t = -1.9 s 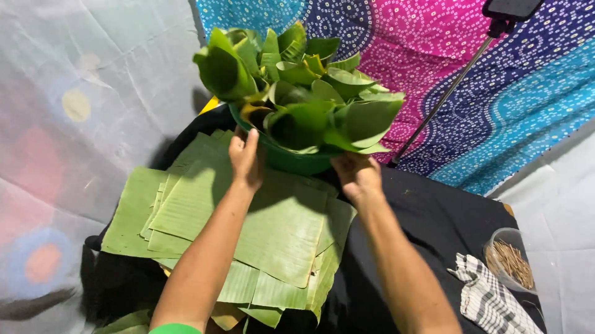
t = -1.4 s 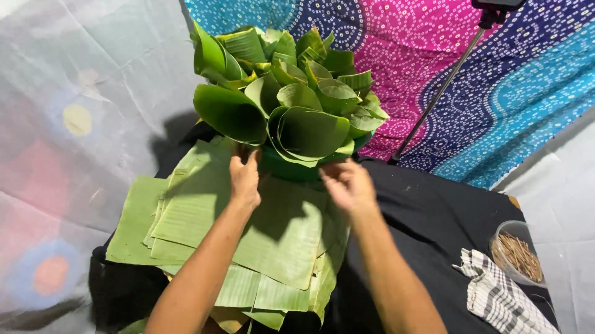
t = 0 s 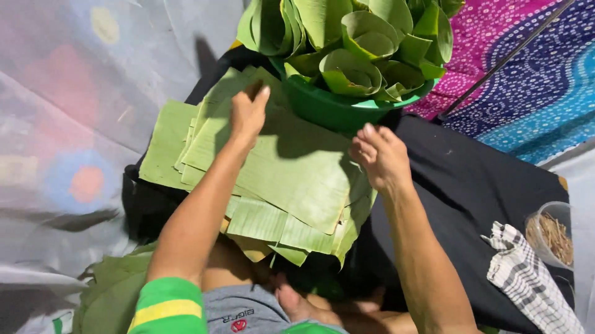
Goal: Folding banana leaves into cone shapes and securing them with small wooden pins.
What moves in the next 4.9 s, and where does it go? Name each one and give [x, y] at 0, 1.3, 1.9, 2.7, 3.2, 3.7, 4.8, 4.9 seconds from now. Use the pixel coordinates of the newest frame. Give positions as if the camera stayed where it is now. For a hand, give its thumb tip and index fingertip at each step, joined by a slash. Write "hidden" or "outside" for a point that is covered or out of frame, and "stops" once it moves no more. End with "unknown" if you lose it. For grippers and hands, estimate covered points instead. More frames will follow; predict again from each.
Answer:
banana leaf sheet: [276, 167] [284, 160] [299, 175] [407, 209] [412, 217] [458, 233] [458, 243] [454, 242]
white checkered cloth: [528, 281] [528, 281] [528, 281] [530, 273] [544, 263] [412, 221] [404, 213] [411, 208]
left hand: [270, 84]/[262, 87] [236, 157]/[201, 131] [238, 163]/[215, 125] [363, 198]/[360, 168] [367, 211]/[370, 198] [382, 231]/[386, 218] [388, 239]/[393, 225] [388, 240]/[393, 223]
right hand: [365, 126]/[371, 129] [349, 195]/[351, 189] [359, 204]/[365, 199] [542, 273]/[558, 268] [588, 295]/outside [438, 231]/[450, 218] [396, 228]/[399, 210] [400, 224]/[403, 208]

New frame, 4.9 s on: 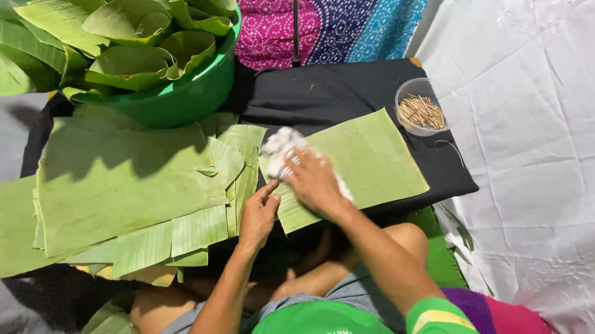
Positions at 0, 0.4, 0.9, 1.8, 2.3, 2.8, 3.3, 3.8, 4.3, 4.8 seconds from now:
banana leaf sheet: [349, 167] [334, 177] [347, 174] [338, 158] [320, 170] [339, 154] [317, 164] [348, 143] [336, 189] [348, 180]
white checkered cloth: [293, 160] [381, 137] [419, 143] [282, 173] [362, 122] [284, 165] [384, 144] [426, 167] stops
left hand: [276, 199]/[276, 182] [276, 206]/[280, 181] [293, 192]/[294, 193] [265, 181]/[268, 173] [261, 184]/[264, 174] [259, 182]/[264, 171] [261, 180]/[263, 168] [228, 177]/[249, 174] [261, 212]/[278, 190] [343, 181]/[338, 160]
right hand: [282, 179]/[283, 163] [372, 150]/[372, 135] [438, 146]/[435, 133] [280, 163]/[275, 156] [355, 135]/[352, 123] [279, 183]/[273, 170] [380, 155]/[374, 141] [397, 139]/[393, 139] [401, 169]/[394, 159] [402, 175]/[401, 147]

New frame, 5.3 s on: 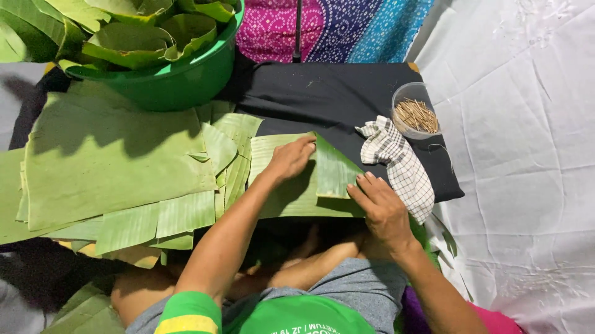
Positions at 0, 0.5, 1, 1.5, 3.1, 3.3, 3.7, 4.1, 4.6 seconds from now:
banana leaf sheet: [314, 178] [319, 182] [323, 183] [327, 186] [340, 189] [337, 190] [344, 194] [384, 134] [314, 138]
left hand: [311, 144]/[313, 139] [310, 154]/[330, 146] [311, 148]/[329, 143] [321, 159]/[320, 150] [308, 169]/[317, 151] [310, 171]/[320, 152] [312, 173]/[320, 161] [326, 149]/[332, 135] [313, 163]/[299, 154]
right hand: [362, 194]/[347, 184] [350, 202]/[341, 194] [392, 199]/[377, 180] [386, 186]/[373, 186] [361, 210]/[372, 203] [383, 220]/[379, 206] [375, 216]/[374, 202] [397, 206]/[406, 193] [326, 196]/[339, 170]

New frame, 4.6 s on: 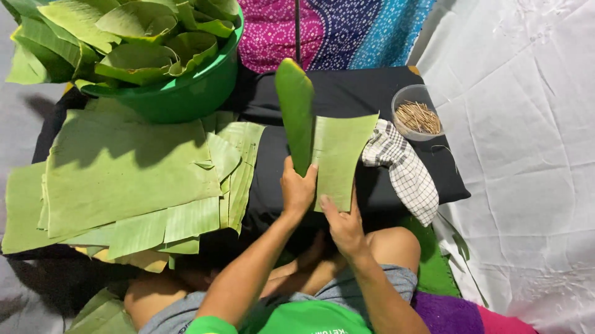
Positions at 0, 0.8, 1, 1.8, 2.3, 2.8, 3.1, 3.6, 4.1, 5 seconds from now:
banana leaf sheet: [316, 144] [336, 135] [333, 142] [297, 173] [298, 174] [296, 175] [294, 174] [294, 169] [313, 172] [334, 167]
left hand: [316, 168]/[302, 160] [316, 177]/[328, 167] [301, 165]/[290, 141] [296, 150]/[293, 155] [302, 175]/[302, 172] [304, 175]/[302, 172] [309, 185]/[306, 175] [303, 182]/[296, 167] [320, 189]/[311, 170] [345, 183]/[332, 169]
right hand: [328, 199]/[341, 173] [324, 191]/[344, 162] [332, 201]/[342, 179] [337, 206]/[315, 173] [334, 193]/[317, 167] [321, 192]/[315, 171] [316, 198]/[312, 175] [321, 203]/[324, 177] [348, 196]/[349, 177] [418, 124]/[418, 122]

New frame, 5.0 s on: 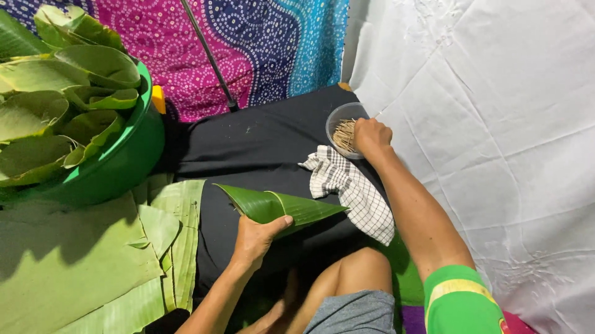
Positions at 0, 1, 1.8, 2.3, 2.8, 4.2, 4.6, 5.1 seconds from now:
banana leaf sheet: [279, 208] [270, 213] [251, 221] [239, 229] [250, 231] [242, 228] [240, 226] [245, 205]
small wooden pin: hidden [370, 128] [276, 234] [268, 242] [267, 246] [269, 245] [254, 257] hidden
left hand: [292, 224]/[278, 209] [286, 224]/[273, 213] [268, 233]/[251, 217] [269, 243]/[247, 227] [262, 242]/[248, 226] [257, 238]/[241, 219] [232, 222]/[219, 201] [276, 260]/[258, 230]
right hand: [363, 136]/[364, 133] [368, 134]/[363, 125] [284, 242]/[279, 238] [274, 251]/[271, 247] [271, 247]/[268, 244] [277, 241]/[286, 229] [275, 264]/[275, 229] [266, 265]/[268, 238]

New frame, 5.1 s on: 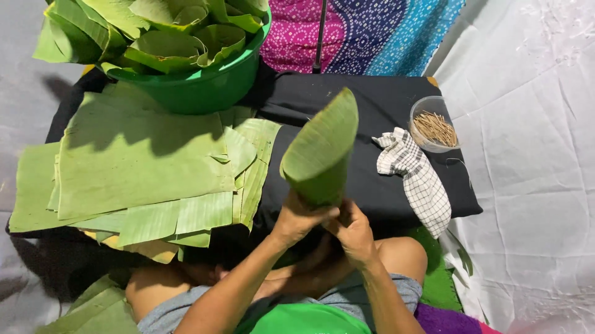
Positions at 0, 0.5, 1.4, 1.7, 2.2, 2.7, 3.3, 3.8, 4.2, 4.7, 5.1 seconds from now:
banana leaf sheet: [321, 158] [354, 179] [320, 225] [301, 223] [294, 226] [353, 219] [326, 170] [313, 177] [303, 169] [263, 58] outside
left hand: [342, 211]/[327, 183] [336, 221]/[320, 178] [311, 218]/[309, 188] [299, 222]/[304, 187] [293, 219]/[302, 189] [313, 219]/[314, 184] [316, 222]/[306, 183] [312, 216]/[299, 194] [298, 211]/[284, 183] [228, 128]/[175, 52] [134, 51]/outside
right hand: [323, 217]/[329, 194] [330, 224]/[335, 208] [332, 231]/[332, 198] [312, 225]/[320, 199] [314, 224]/[315, 199] [337, 226]/[337, 198] [327, 208]/[331, 194] [317, 211]/[323, 193] [308, 207]/[313, 187] [264, 123]/[268, 96] [133, 24]/outside

